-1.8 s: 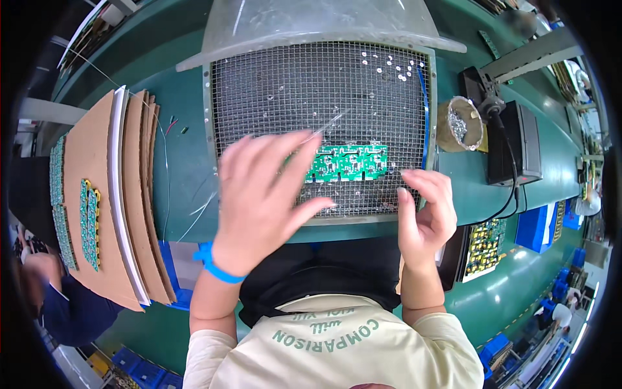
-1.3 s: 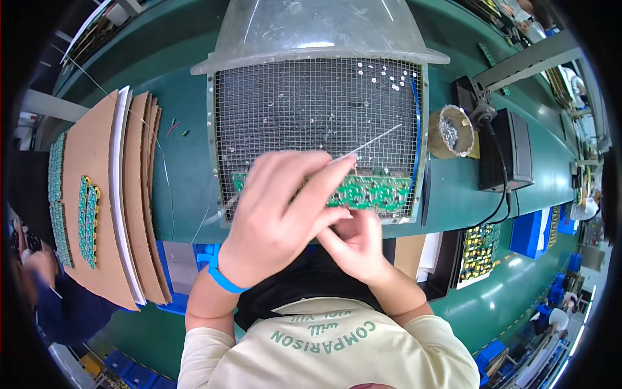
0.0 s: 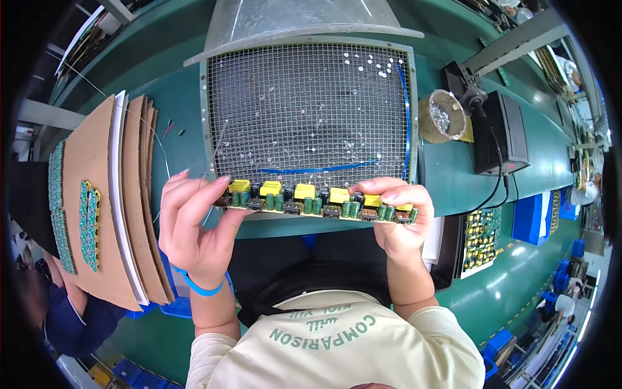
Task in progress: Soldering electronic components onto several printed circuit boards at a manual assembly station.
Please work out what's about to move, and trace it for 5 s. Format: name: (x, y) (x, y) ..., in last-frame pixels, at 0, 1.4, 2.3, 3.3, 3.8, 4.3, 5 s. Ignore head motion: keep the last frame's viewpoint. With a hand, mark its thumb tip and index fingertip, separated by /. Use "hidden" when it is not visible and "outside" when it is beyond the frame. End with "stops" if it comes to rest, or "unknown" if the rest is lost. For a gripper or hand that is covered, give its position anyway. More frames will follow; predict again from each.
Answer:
green circuit board strip: (317, 202) (377, 202) (317, 140) (308, 150) stops
solder wire: (166, 163) (166, 163) (166, 163) (177, 205) (342, 219) (300, 192) (307, 187)
soldering iron: (479, 111) (479, 111) (479, 111) (479, 111) (479, 111) (479, 111) (484, 128)
left hand: (253, 202)/(223, 178) (278, 231)/(275, 222) (254, 196)/(206, 158) (244, 187)/(242, 167) (320, 228)/(330, 217) (279, 213)/(288, 201) (281, 212)/(293, 192)
right hand: (378, 219)/(386, 199) (444, 196)/(450, 170) (315, 149)/(289, 116) (377, 178)/(386, 146) (384, 200)/(374, 207) (479, 172)/(470, 155) (498, 170)/(499, 158)

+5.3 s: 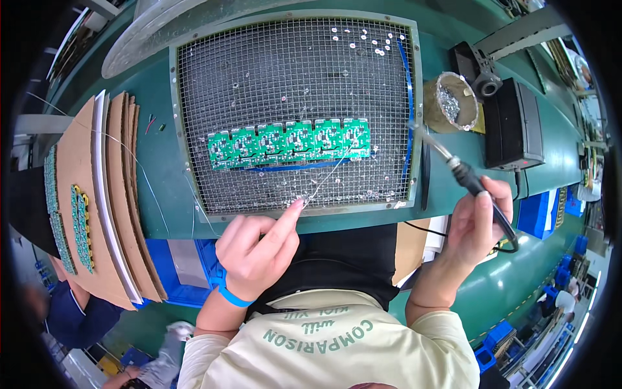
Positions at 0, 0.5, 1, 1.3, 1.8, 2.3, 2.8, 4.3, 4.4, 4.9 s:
solder wire: (313, 194) (321, 197) (320, 197) (294, 199) (316, 192) (313, 189) (285, 202) (293, 190) (284, 184) (289, 202)
soldering iron: (468, 179) (444, 159) (440, 157) (452, 160) (435, 143) (431, 145) (434, 145) (432, 143) (432, 143) (399, 203)
left hand: (280, 225)/(298, 203) (287, 227)/(308, 207) (287, 229)/(307, 207) (266, 229)/(281, 209) (283, 219)/(299, 201) (284, 212)/(300, 194) (259, 229)/(270, 211) (272, 207)/(279, 194) (263, 205)/(267, 188) (263, 222)/(273, 210)
right hand: (482, 192)/(482, 179) (460, 158)/(460, 150) (457, 156)/(461, 150) (477, 165)/(479, 152) (432, 158)/(444, 138) (424, 164)/(441, 145) (438, 158)/(446, 141) (443, 159)/(449, 140) (443, 159)/(449, 140) (416, 214)/(421, 201)

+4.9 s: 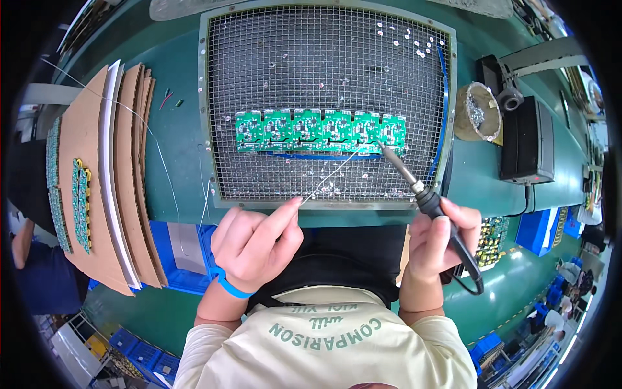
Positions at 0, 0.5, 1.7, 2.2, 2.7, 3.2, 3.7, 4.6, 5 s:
solder wire: (312, 194) (311, 189) (287, 173) (273, 194) (265, 173) (260, 194) (267, 190) (235, 183) (253, 181)
soldering iron: (431, 204) (409, 199) (453, 164) (454, 163) (455, 163) (456, 162) (376, 194) (461, 155) (457, 157)
left hand: (282, 212)/(296, 201) (284, 207)/(296, 194) (265, 197)/(273, 181) (249, 214)/(256, 199) (244, 195)/(248, 178) (238, 215)/(244, 196) (243, 208)/(250, 197) (218, 207)/(217, 190) (232, 206)/(236, 187)
right hand: (439, 217)/(444, 204) (407, 216)/(423, 204) (466, 180)/(466, 163) unknown

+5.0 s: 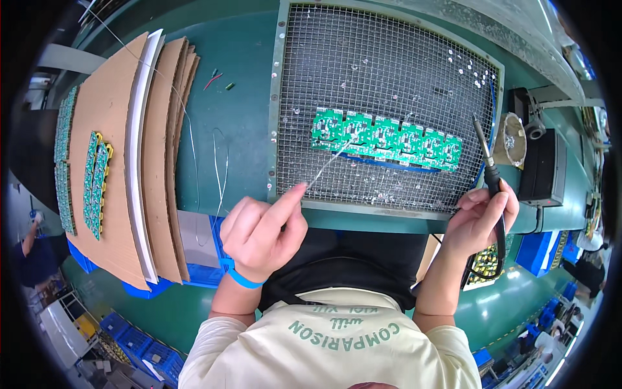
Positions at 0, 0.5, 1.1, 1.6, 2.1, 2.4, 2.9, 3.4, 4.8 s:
solder wire: (314, 180) (308, 171) (296, 186) (284, 181) (281, 166) (286, 186) (243, 193) (281, 184) (103, 233)
soldering iron: (493, 178) (491, 177) (491, 177) (492, 178) (491, 178) (491, 177) (491, 175) (381, 189) (460, 208)
left hand: (284, 203)/(299, 184) (281, 194)/(292, 172) (268, 210)/(280, 190) (257, 204)/(263, 187) (261, 193)/(266, 173) (260, 207)/(267, 190) (231, 216)/(231, 201) (258, 204)/(262, 189) (112, 269)/(92, 251)
right hand: (506, 199)/(500, 181) (504, 198)/(499, 180) (505, 197)/(499, 179) (506, 198)/(500, 181) (503, 197)/(501, 182) (504, 198)/(500, 181) (503, 197)/(497, 179) (390, 208)/(391, 192) (469, 234)/(469, 209)

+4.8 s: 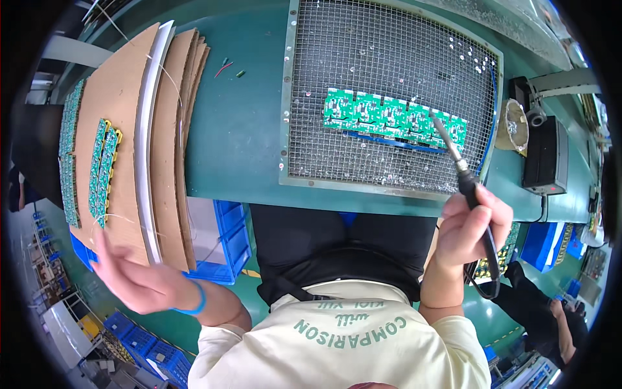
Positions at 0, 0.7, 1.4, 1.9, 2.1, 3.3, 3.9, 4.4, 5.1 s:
green circuit board strip: (397, 118) (397, 118) (397, 118) (397, 118) (397, 118) (397, 118) (397, 118) (397, 118) (415, 120)
green circuit board strip: (106, 176) (106, 176) (106, 176) (106, 176) (106, 176) (106, 176) (106, 176) (102, 171) (109, 162)
solder wire: (109, 215) (271, 171) (297, 179) (304, 180) (304, 182) (325, 180) (143, 106) (68, 83) (128, 160)
soldering iron: (467, 185) (481, 192) (480, 193) (466, 188) (456, 188) (491, 193) (527, 179) (540, 155) (488, 102)
left hand: (116, 253)/(96, 233) (247, 205)/(250, 180) (271, 208)/(280, 185) (279, 208)/(287, 183) (278, 208)/(286, 184) (299, 204)/(314, 182) (98, 273)/(80, 251) (104, 191)/(89, 179) (111, 192)/(102, 176)
right hand: (478, 209)/(476, 186) (499, 213)/(493, 193) (499, 213)/(492, 191) (491, 208)/(478, 186) (483, 206)/(470, 184) (512, 214)/(503, 193) (541, 205)/(535, 181) (529, 176)/(533, 161) (447, 154)/(478, 130)

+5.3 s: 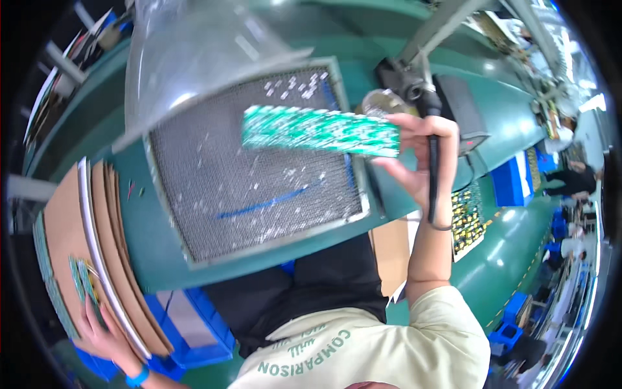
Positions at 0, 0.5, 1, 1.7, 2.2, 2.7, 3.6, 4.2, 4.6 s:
green circuit board strip: (321, 131) (325, 20) (339, 26) stops
green circuit board strip: (87, 287) hidden hidden (317, 192) (237, 176) (225, 179) (260, 182) (257, 186) (252, 186)
solder wire: hidden hidden hidden (310, 155) (182, 186) (179, 201) (143, 232) stops
soldering iron: (431, 105) (358, 9) (366, 46) (385, 163) (334, 185) (291, 192) (334, 137) (344, 147) (335, 149)
right hand: (372, 158)/(408, 133) (324, 25)/(341, 12) (347, 69)/(367, 53) (346, 197)/(378, 177) (284, 243)/(324, 205) (260, 230)/(271, 218) (314, 191)/(326, 170) (321, 184)/(335, 174) (317, 185)/(331, 176)

